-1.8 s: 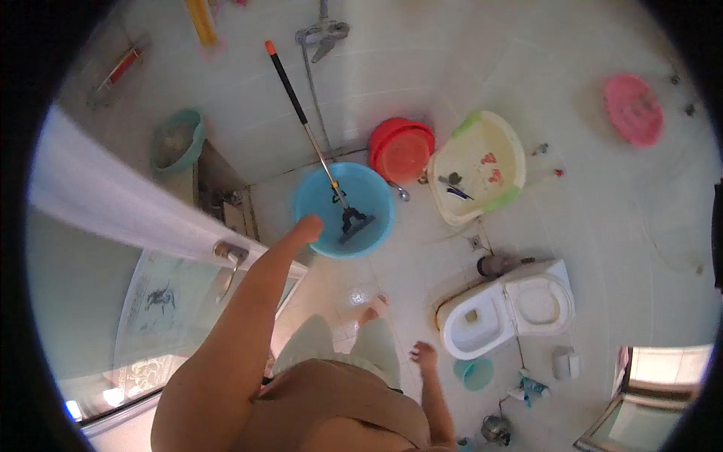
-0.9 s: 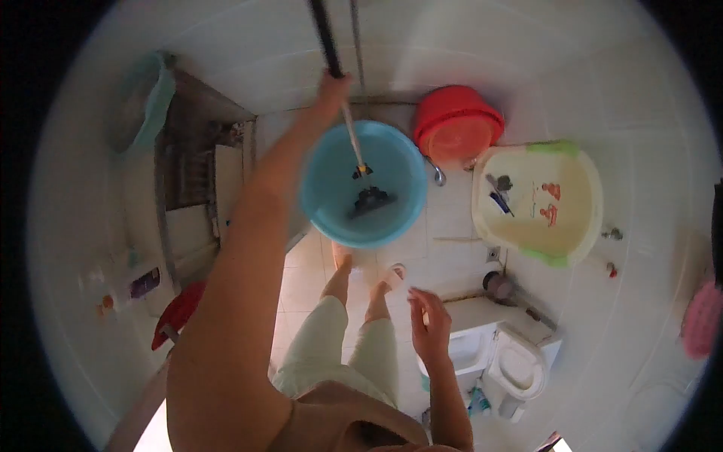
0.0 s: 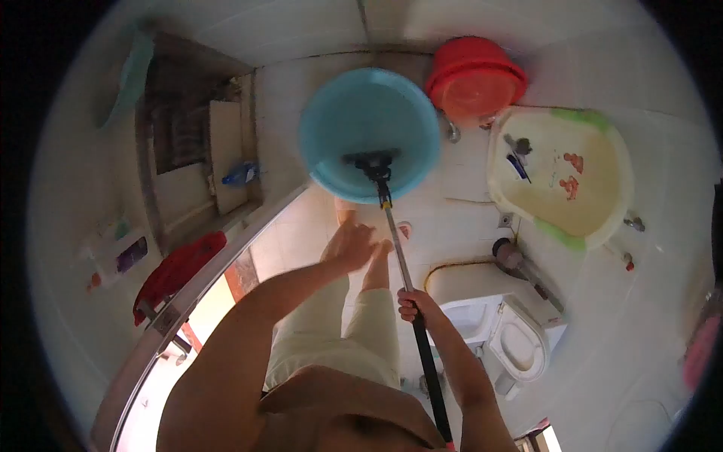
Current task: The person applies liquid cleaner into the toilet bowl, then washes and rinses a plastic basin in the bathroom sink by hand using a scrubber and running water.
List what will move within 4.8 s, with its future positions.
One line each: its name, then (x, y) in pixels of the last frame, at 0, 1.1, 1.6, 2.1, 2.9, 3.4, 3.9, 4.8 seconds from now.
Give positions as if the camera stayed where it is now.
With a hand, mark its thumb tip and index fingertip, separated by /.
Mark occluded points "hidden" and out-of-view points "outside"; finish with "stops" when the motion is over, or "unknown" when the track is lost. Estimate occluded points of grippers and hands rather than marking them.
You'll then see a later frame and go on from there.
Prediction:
sponge mop with black and orange handle: (403, 269) (390, 290) (405, 287) (444, 284) (427, 299) (367, 380) (260, 353) (166, 355)
left hand: (376, 243)/(374, 229) (386, 203)/(366, 222) (371, 159)/(364, 168) (294, 298)/(296, 298) (312, 400)/(314, 395) (318, 407)/(320, 404) (250, 412)/(253, 406) (150, 378)/(152, 380)
right hand: (402, 293)/(404, 299) (406, 419)/(409, 408) (413, 381)/(421, 383) (454, 354)/(462, 352) (416, 379)/(423, 383) (348, 435)/(352, 442) (257, 404)/(258, 405) (157, 359)/(160, 356)

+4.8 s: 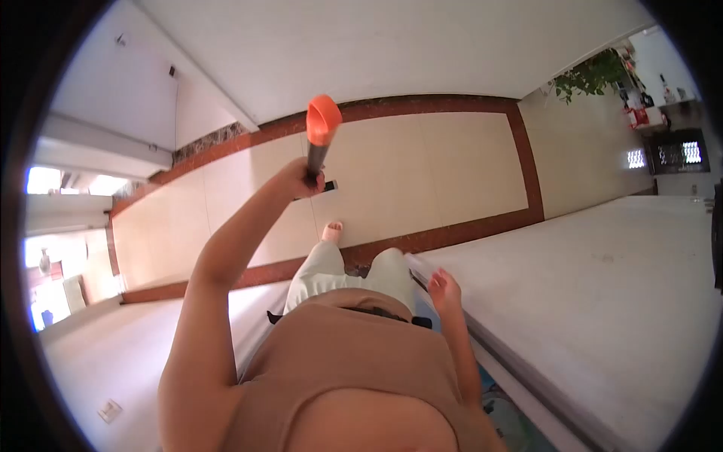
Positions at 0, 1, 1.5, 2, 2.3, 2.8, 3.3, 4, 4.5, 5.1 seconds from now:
sponge mop with black and orange handle: (313, 172) (592, 102) (645, 125) (652, 133) (651, 117) (630, 68) (596, 10) outside outside outside
left hand: (320, 163)/(316, 168) (586, 106)/(589, 111) (640, 131)/(639, 134) (612, 81)/(611, 84) (624, 80)/(623, 82) (607, 46)/(606, 47) (584, 9)/(583, 10) outside outside outside
right hand: (444, 271)/(439, 270) (599, 94)/(599, 95) (649, 132)/(649, 132) (655, 135)/(655, 133) (654, 119)/(654, 118) (630, 67)/(631, 68) (597, 10)/(598, 10) outside outside outside

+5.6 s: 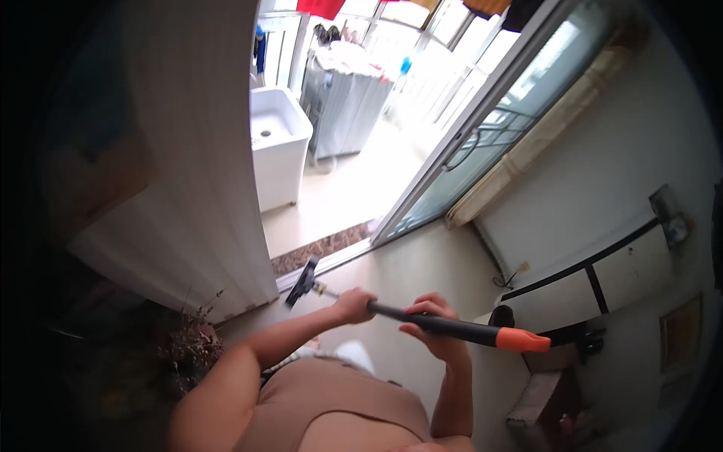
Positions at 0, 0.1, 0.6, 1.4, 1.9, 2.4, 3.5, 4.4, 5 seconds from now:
sponge mop with black and orange handle: (373, 306) (378, 259) (396, 113) (440, 100) (466, 120) (478, 137) (482, 138) hidden hidden
left hand: (374, 310)/(370, 309) (379, 273)/(372, 271) (391, 132)/(387, 132) (441, 105)/(439, 106) (466, 124)/(464, 125) (478, 141)/(475, 141) (467, 147)/(467, 147) (378, 206)/(380, 210) (397, 337)/(393, 337)
right hand: (402, 328)/(412, 313) (408, 268)/(413, 259) (402, 95)/(404, 97) (433, 114)/(435, 116) (464, 126)/(467, 129) (443, 113)/(444, 117) (400, 111)/(396, 114) (389, 167)/(389, 173) (336, 319)/(335, 325)

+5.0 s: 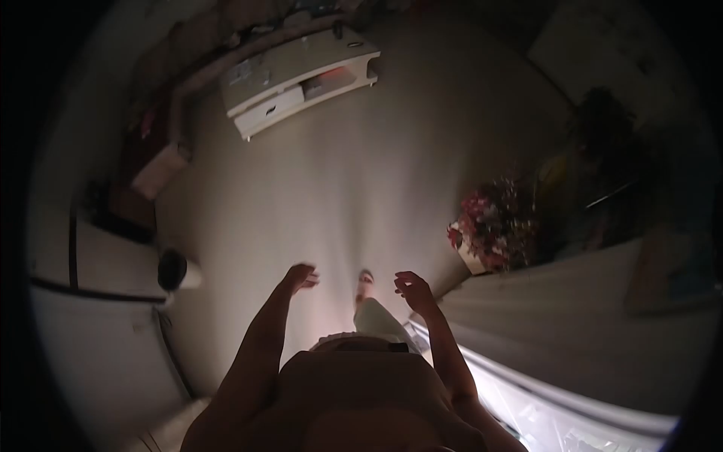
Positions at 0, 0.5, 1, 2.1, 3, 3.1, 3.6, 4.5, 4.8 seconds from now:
left hand: (313, 266)/(315, 268) (259, 223)/(258, 229) (400, 46)/(399, 47) (506, 39)/(505, 40) (544, 56)/(542, 55) (559, 62)/(558, 62) (582, 79)/(580, 78) (634, 141)/(633, 142) (628, 139)/(626, 138)
right hand: (399, 279)/(398, 273) (408, 130)/(410, 130) (458, 43)/(459, 44) (545, 9)/(541, 8) (586, 57)/(586, 59) (588, 59)/(588, 60) (612, 80)/(611, 80) (647, 131)/(646, 132) (663, 139)/(662, 141)

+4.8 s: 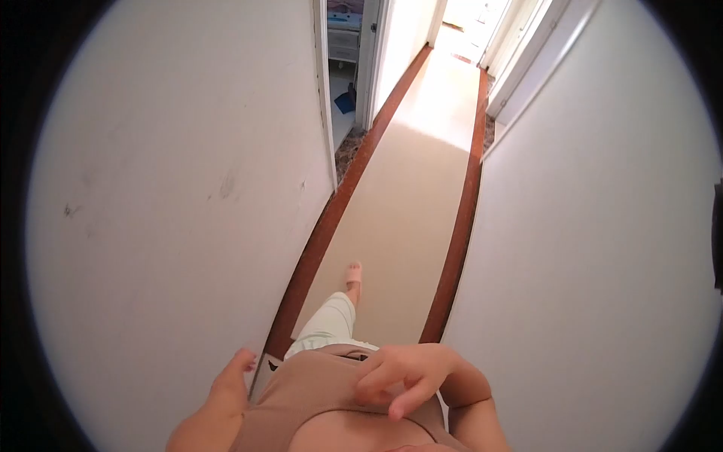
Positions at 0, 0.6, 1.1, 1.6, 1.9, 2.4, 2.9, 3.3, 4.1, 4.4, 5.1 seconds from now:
chrome handheld shower head: hidden hidden hidden hidden (183, 202) (183, 202) (183, 202) (183, 202) (183, 202) (184, 206) (166, 186)
left hand: (258, 355)/(258, 357) (360, 109)/(359, 110) (360, 89)/(356, 91) (331, 63)/(327, 67) (306, 63)/(303, 67) (290, 106)/(289, 109) (259, 119)/(261, 119) (190, 127)/(190, 131) (196, 163)/(196, 167) (196, 169)/(195, 173) (205, 159)/(205, 161)
right hand: (399, 419)/(397, 397) (451, 64)/(446, 83) outside outside outside outside (195, 24)/(199, 29) (164, 90)/(166, 88) (182, 192)/(181, 194) (185, 203)/(181, 204) (167, 181)/(166, 180)

